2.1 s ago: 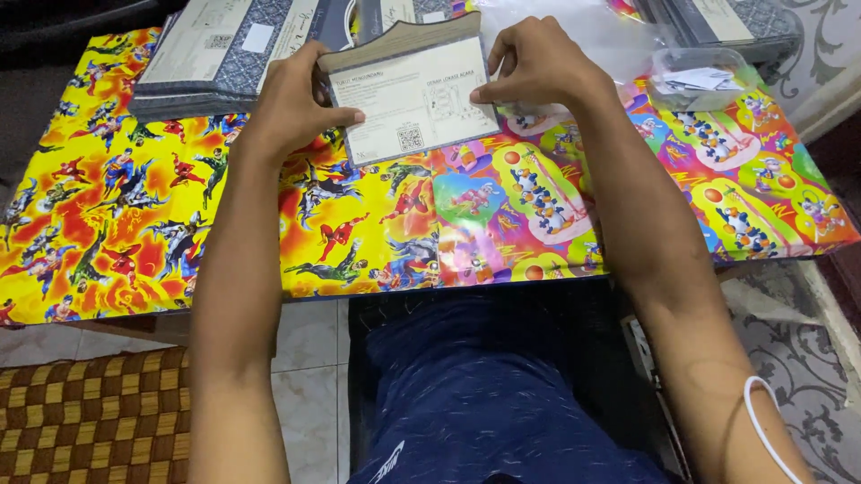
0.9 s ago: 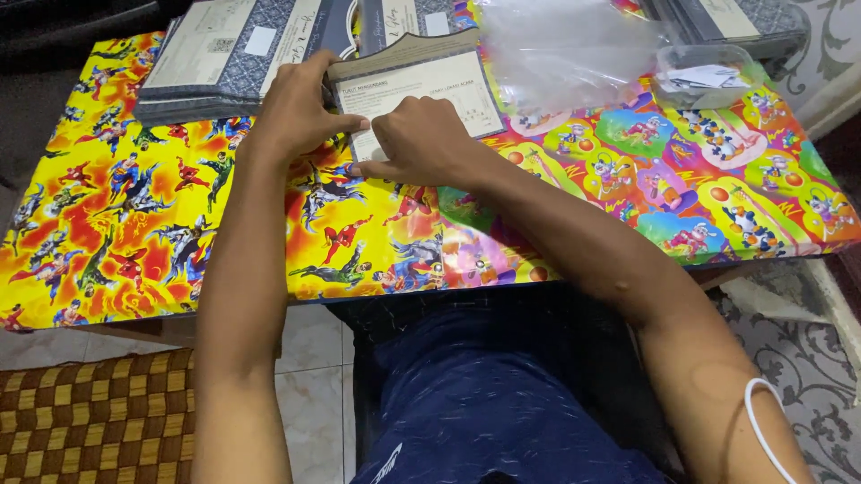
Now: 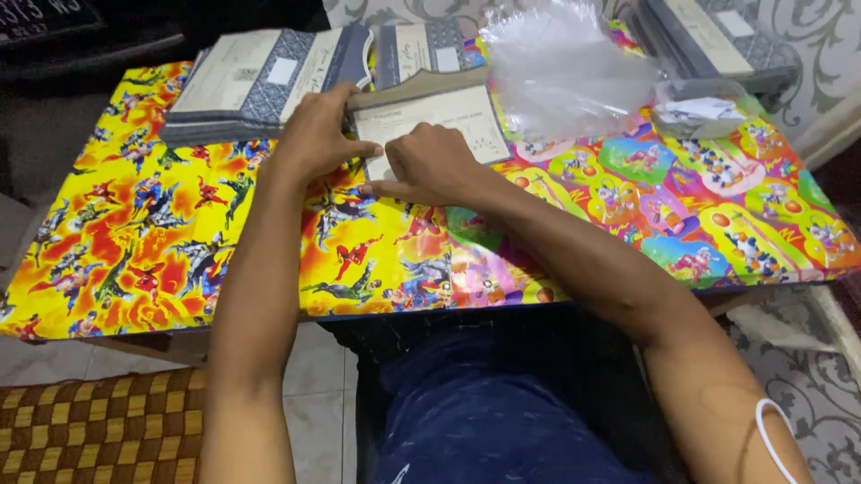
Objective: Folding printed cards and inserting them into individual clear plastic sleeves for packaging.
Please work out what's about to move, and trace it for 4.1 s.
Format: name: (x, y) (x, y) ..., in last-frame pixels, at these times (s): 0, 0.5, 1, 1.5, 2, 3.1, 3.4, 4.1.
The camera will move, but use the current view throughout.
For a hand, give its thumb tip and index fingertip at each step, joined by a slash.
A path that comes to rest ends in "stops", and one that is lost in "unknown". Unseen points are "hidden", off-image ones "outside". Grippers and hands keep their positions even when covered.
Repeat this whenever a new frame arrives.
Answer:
right hand: (362, 187)/(408, 178) (369, 188)/(402, 176) (371, 187)/(403, 176) (409, 182)/(439, 172) (465, 171)/(479, 153) (504, 164)/(512, 146) (420, 170)/(448, 160) (372, 188)/(413, 175)

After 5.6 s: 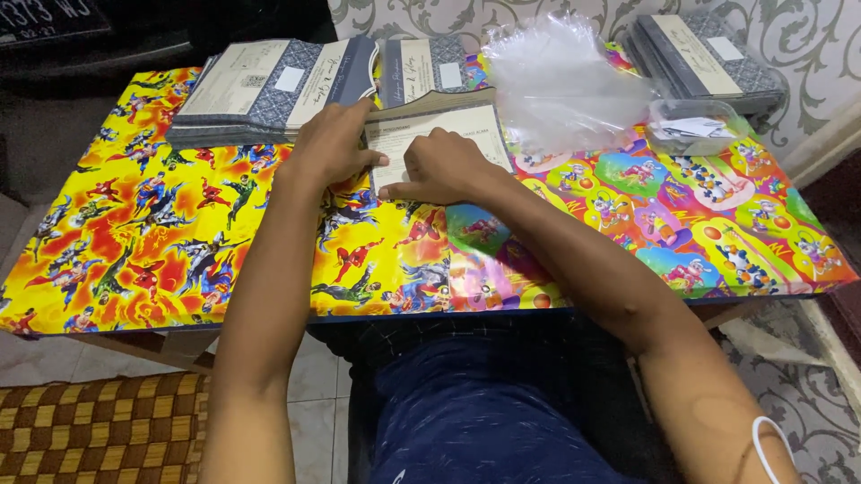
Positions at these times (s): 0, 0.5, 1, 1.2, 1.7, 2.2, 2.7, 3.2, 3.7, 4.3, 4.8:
right hand: (385, 191)/(415, 182) (399, 190)/(430, 182) (414, 189)/(441, 182) (416, 188)/(443, 181) (421, 186)/(446, 180) (455, 181)/(474, 169) (498, 178)/(516, 162) (506, 176)/(521, 163) (496, 171)/(521, 164) (371, 192)/(418, 184) (368, 191)/(411, 181)

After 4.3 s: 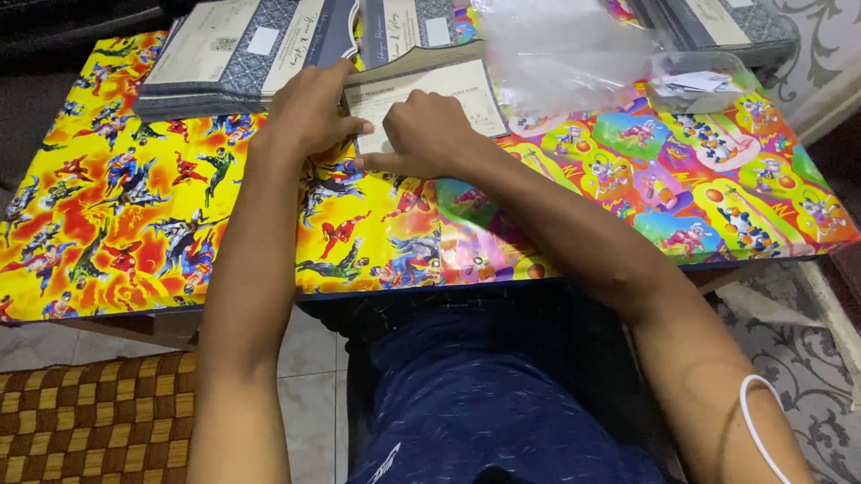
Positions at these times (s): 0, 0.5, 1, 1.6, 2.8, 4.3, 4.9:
cream and gray printed invitation card: (418, 105) (418, 104) (418, 105) (416, 106) (420, 112) (424, 127) (430, 129)
left hand: (369, 130)/(357, 74) (368, 130)/(356, 75) (367, 130)/(356, 78) (370, 130)/(355, 77) (366, 132)/(362, 73) (361, 87)/(367, 80) (361, 101)/(370, 87)
right hand: (355, 160)/(405, 151) (352, 160)/(398, 148) (353, 161)/(396, 149) (385, 160)/(428, 144) (479, 104)/(468, 76) (436, 121)/(425, 98) (442, 74)/(451, 73)

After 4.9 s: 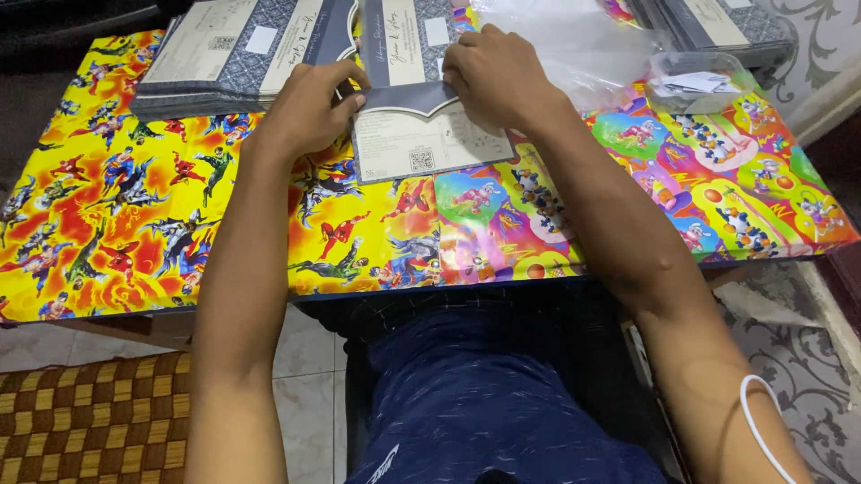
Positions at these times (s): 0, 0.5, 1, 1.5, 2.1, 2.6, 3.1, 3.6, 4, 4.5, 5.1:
cream and gray printed invitation card: (429, 128) (426, 130) (423, 131) (430, 146) (434, 155) stops
left hand: (359, 99)/(368, 85) (355, 99)/(365, 86) (352, 100)/(362, 86) (363, 126)/(366, 116) (358, 142)/(356, 138) (357, 142)/(346, 140) stops
right hand: (441, 73)/(450, 71) (462, 89)/(466, 87) (469, 82)/(468, 85) (447, 98)/(459, 90) (379, 125)/(402, 120) (356, 124)/(376, 125) (349, 129)/(381, 122) (350, 128)/(392, 119) (399, 116)/(436, 87) (478, 93)/(512, 61) (400, 105)/(439, 99)

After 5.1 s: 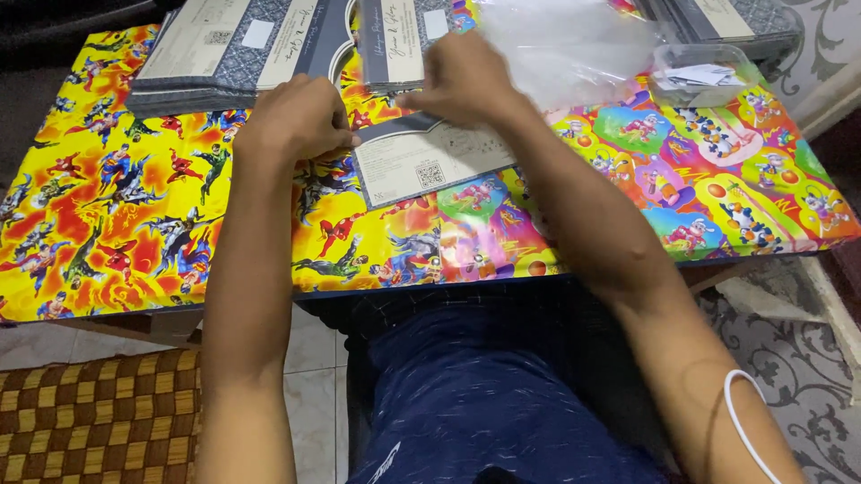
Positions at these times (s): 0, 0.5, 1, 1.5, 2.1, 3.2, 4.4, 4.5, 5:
right hand: (399, 102)/(439, 96) (345, 127)/(374, 118) (344, 122)/(378, 115) (361, 121)/(400, 108) (417, 107)/(462, 82) (406, 99)/(444, 103) (343, 123)/(385, 124) (342, 123)/(383, 119) (378, 114)/(426, 106)

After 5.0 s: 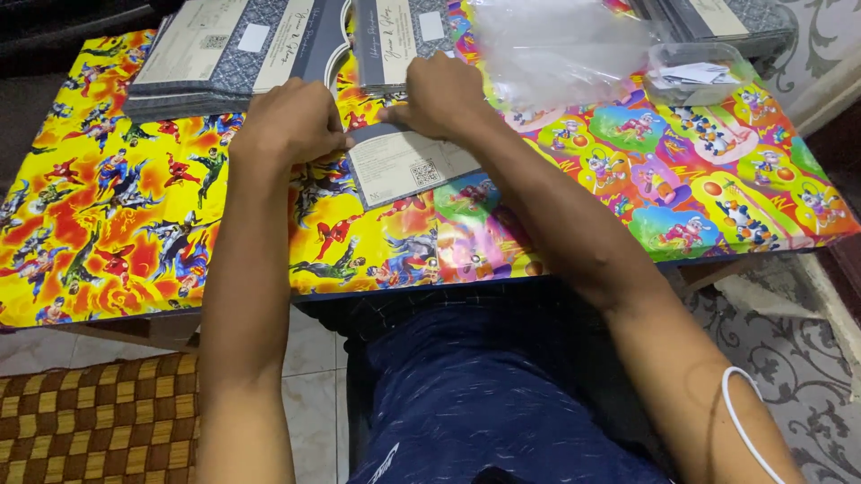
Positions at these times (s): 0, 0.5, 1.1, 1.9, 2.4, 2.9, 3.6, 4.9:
cream and gray printed invitation card: (428, 151) (430, 150) (429, 148) (428, 154) (425, 136) (394, 48) (400, 113) (400, 123)
left hand: (352, 142)/(332, 140) (353, 143)/(333, 139) (353, 144)/(335, 139) (366, 143)/(339, 140) (354, 112)/(339, 110) (329, 20)/(307, 29) (386, 96)/(376, 90) (393, 163)/(392, 121)
right hand: (374, 115)/(422, 106) (449, 91)/(493, 66) (458, 89)/(492, 74) (445, 117)/(460, 102) (440, 88)/(460, 78) outside (457, 93)/(455, 86) (403, 190)/(427, 158)

